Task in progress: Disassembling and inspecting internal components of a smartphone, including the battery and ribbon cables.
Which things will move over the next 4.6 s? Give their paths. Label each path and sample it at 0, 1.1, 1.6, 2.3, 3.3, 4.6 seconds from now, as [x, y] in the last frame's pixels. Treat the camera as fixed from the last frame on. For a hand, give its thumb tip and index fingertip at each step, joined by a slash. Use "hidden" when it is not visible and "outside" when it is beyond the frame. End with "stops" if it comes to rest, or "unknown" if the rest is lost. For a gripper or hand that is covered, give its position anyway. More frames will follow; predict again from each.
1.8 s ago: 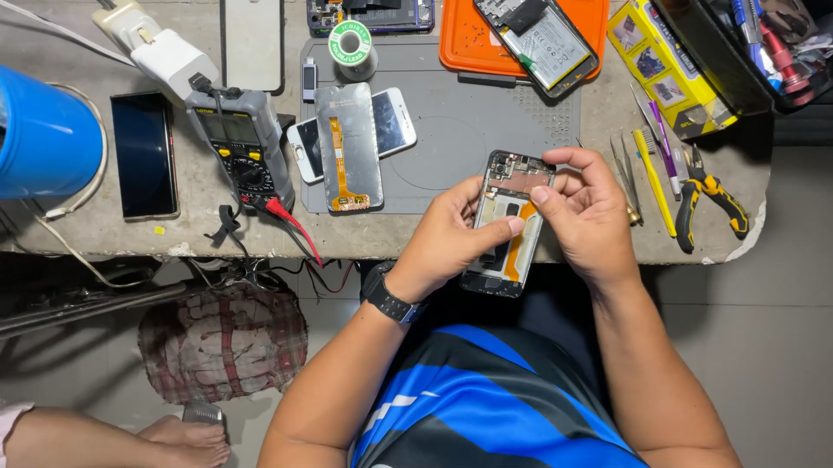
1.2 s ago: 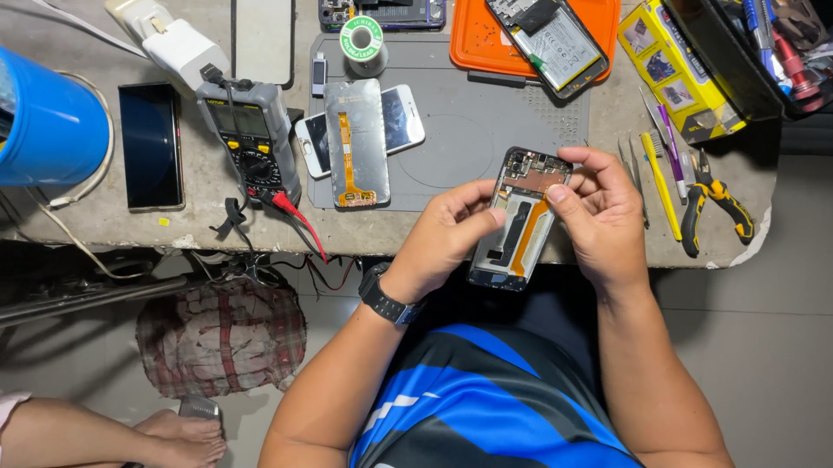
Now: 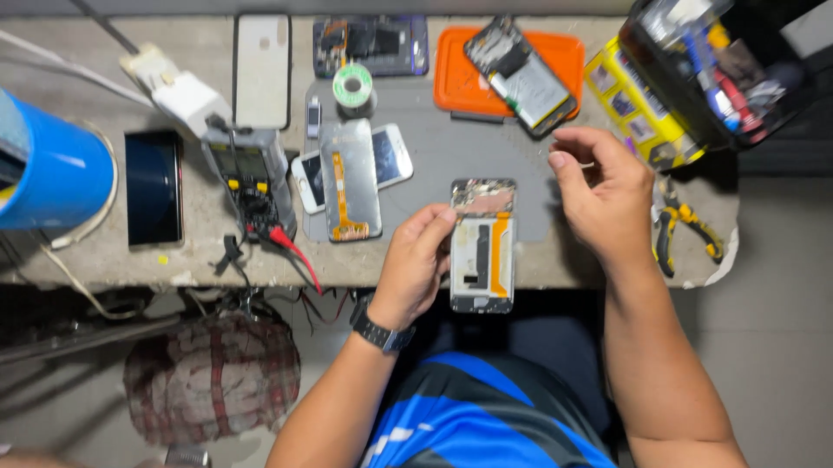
opened smartphone chassis: [483, 246] [478, 235] [479, 234] [468, 213] [489, 217] [481, 222]
silver phone battery with green pull tab: [531, 91] [527, 83] [563, 71] [558, 210] [500, 227] [490, 230]
left hand: [451, 215]/[465, 217] [448, 209]/[457, 210] [448, 210]/[456, 211] [426, 212]/[430, 206] [453, 224]/[456, 205] [440, 219]/[444, 207]
right hand: [559, 153]/[560, 134] [546, 126]/[544, 112] [573, 102]/[578, 83] [598, 224]/[572, 200] [505, 253]/[510, 224] [527, 252]/[520, 221]

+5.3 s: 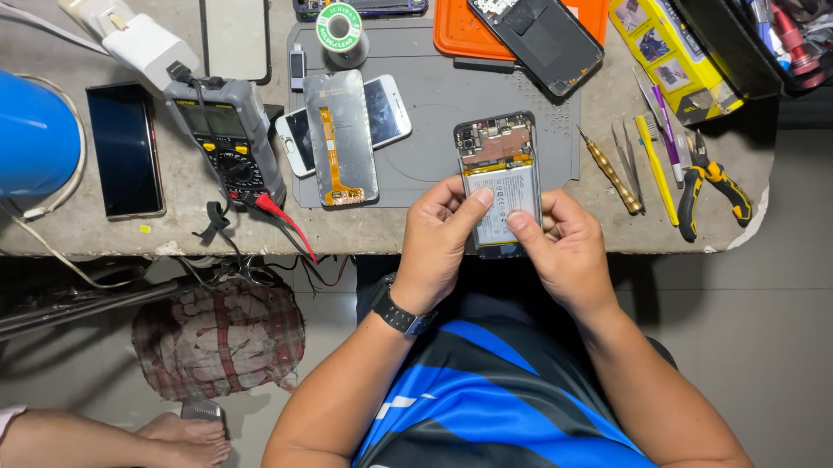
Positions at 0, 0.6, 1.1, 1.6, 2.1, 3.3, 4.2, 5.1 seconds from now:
opened smartphone chassis: [500, 185] [519, 208] [522, 211] [524, 213] [524, 214] [518, 217] [514, 219] [511, 226]
silver phone battery with green pull tab: [502, 205] [514, 228] [517, 231] [519, 234] [519, 234] [513, 236] [506, 237] [503, 244]
left hand: [487, 192]/[488, 183] [509, 212]/[508, 209] [507, 214]/[508, 211] [507, 217]/[508, 213] [508, 217]/[509, 214] [506, 216]/[505, 211] [506, 210]/[510, 195] [486, 190]/[497, 196]
right hand: [510, 210]/[513, 208] [541, 172]/[541, 149] [538, 181]/[545, 152] [550, 177]/[550, 151] [542, 183]/[548, 152] [538, 182]/[543, 152] [534, 187]/[547, 155] [525, 198]/[538, 165]

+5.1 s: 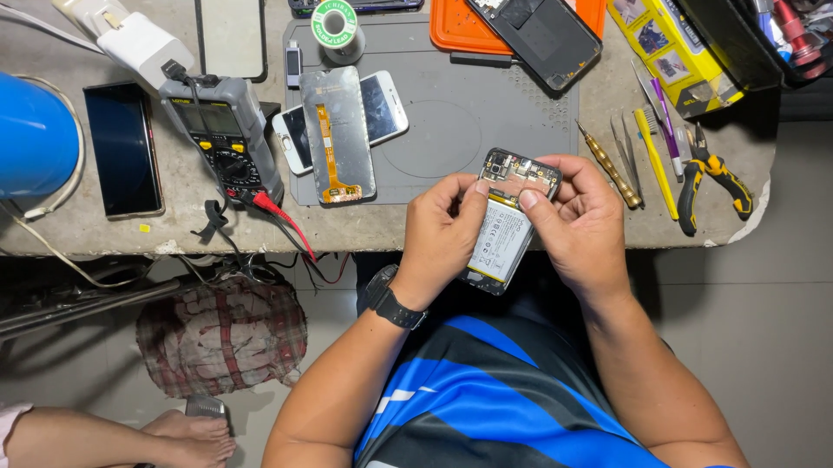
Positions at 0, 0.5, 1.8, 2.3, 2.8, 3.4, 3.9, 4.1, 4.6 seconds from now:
opened smartphone chassis: [508, 221] [509, 225] [507, 225] [503, 227] [501, 227] [490, 187] [502, 136] [496, 145] [501, 149]
silver phone battery with green pull tab: [500, 239] [502, 243] [500, 243] [497, 246] [496, 247] [494, 203] [507, 154] [500, 162] [505, 169]
left hand: [482, 185]/[494, 191] [482, 184]/[497, 195] [489, 198]/[497, 193] [495, 209]/[491, 202] [487, 209]/[480, 206] [473, 167]/[466, 167] [496, 152]/[482, 129] [484, 158]/[477, 147] [485, 164]/[480, 154]
right hand: [522, 193]/[535, 159] [524, 191]/[538, 152] [521, 191]/[533, 153] [520, 195]/[530, 162] [517, 193]/[525, 161] [516, 190]/[521, 149] [522, 169]/[523, 144] [509, 174]/[510, 153] [513, 176]/[518, 168]

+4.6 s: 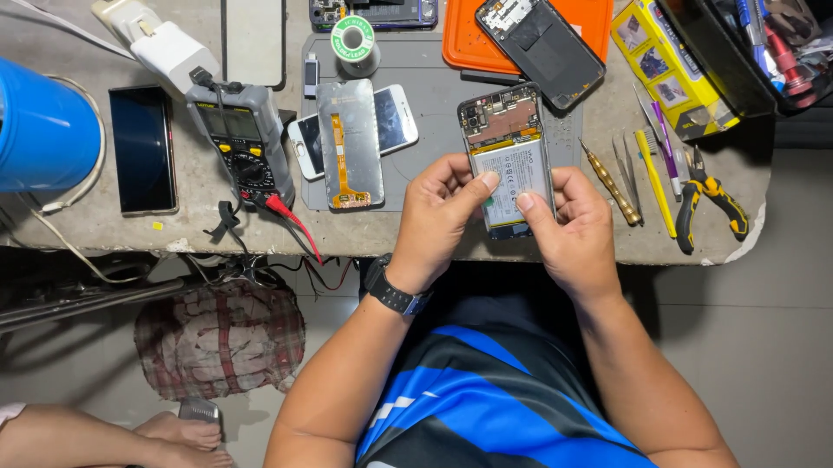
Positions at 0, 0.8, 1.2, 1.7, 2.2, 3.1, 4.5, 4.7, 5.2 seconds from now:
opened smartphone chassis: [508, 162] [475, 167] [484, 176] [504, 205] [482, 182] [488, 184] [445, 198] [439, 202] [428, 205]
silver phone battery with green pull tab: [512, 182] hidden hidden hidden hidden hidden [449, 210] [442, 214] [430, 217]
left hand: [492, 177]/[488, 167] [467, 171]/[474, 174] [472, 178]/[484, 184] [496, 198]/[503, 207] [472, 180]/[483, 185] [477, 185]/[480, 171] [447, 167]/[481, 141] [438, 170]/[481, 152] [422, 172]/[474, 158]
right hand: [518, 189]/[524, 181] [529, 190]/[531, 161] [524, 186]/[530, 157] [530, 150]/[537, 160] [517, 181]/[511, 160] [532, 183]/[527, 172] [487, 242]/[490, 183] [533, 171]/[536, 144] [536, 89]/[537, 21]

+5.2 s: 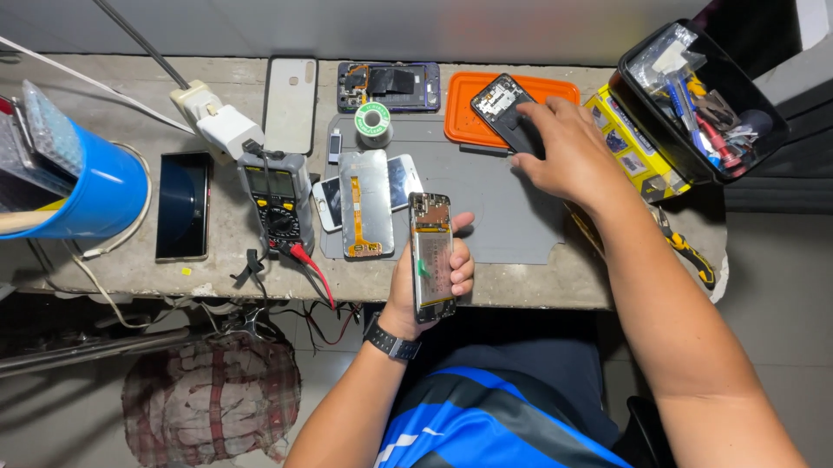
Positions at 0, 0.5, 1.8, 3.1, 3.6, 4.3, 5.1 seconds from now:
opened smartphone chassis: [432, 256] [431, 258] [455, 223] [480, 227] stops
black phone back housing: [514, 120] [518, 118] [523, 208] stops
black multi-head charging cable: hidden hidden hidden hidden hidden [302, 346] [286, 364]
left hand: [427, 227]/[471, 216] [423, 228]/[471, 218] [435, 221]/[432, 196] [433, 275]/[428, 250] [285, 326]/[266, 312] [277, 335]/[298, 329] [155, 385]/[143, 362]
right hand: [522, 161]/[520, 110] [528, 160]/[532, 106] [487, 271]/[485, 237] [501, 244]/[507, 222] [389, 315]/[385, 304] [343, 375]/[322, 348] [425, 373]/[411, 366]

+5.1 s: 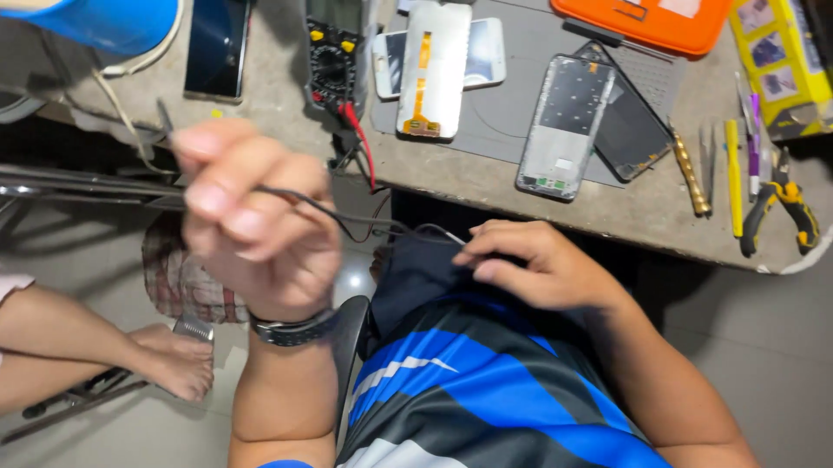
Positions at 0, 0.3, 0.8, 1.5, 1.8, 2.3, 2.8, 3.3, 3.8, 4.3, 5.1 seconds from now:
black multi-head charging cable: [341, 218] [498, 157] [531, 204] [514, 264] [519, 263] [537, 248] [536, 241] [559, 214] hidden hidden hidden
left hand: [201, 191]/[190, 153] [529, 290]/[533, 203] [521, 183]/[528, 178] [474, 254]/[467, 240] [486, 257]/[480, 240] [504, 274]/[491, 246] [529, 235]/[532, 234] [573, 239]/[559, 231] [632, 241]/[645, 232] [626, 242]/[603, 246] [621, 228]/[613, 236]
right hand: [477, 270]/[460, 261] [548, 216]/[530, 226] [560, 269]/[537, 210] [592, 209]/[592, 177] [589, 208]/[594, 172] [583, 198]/[584, 170] [574, 205]/[572, 165] [581, 204]/[572, 195] [610, 234]/[590, 229] [628, 237]/[630, 200] [697, 278]/[693, 271]

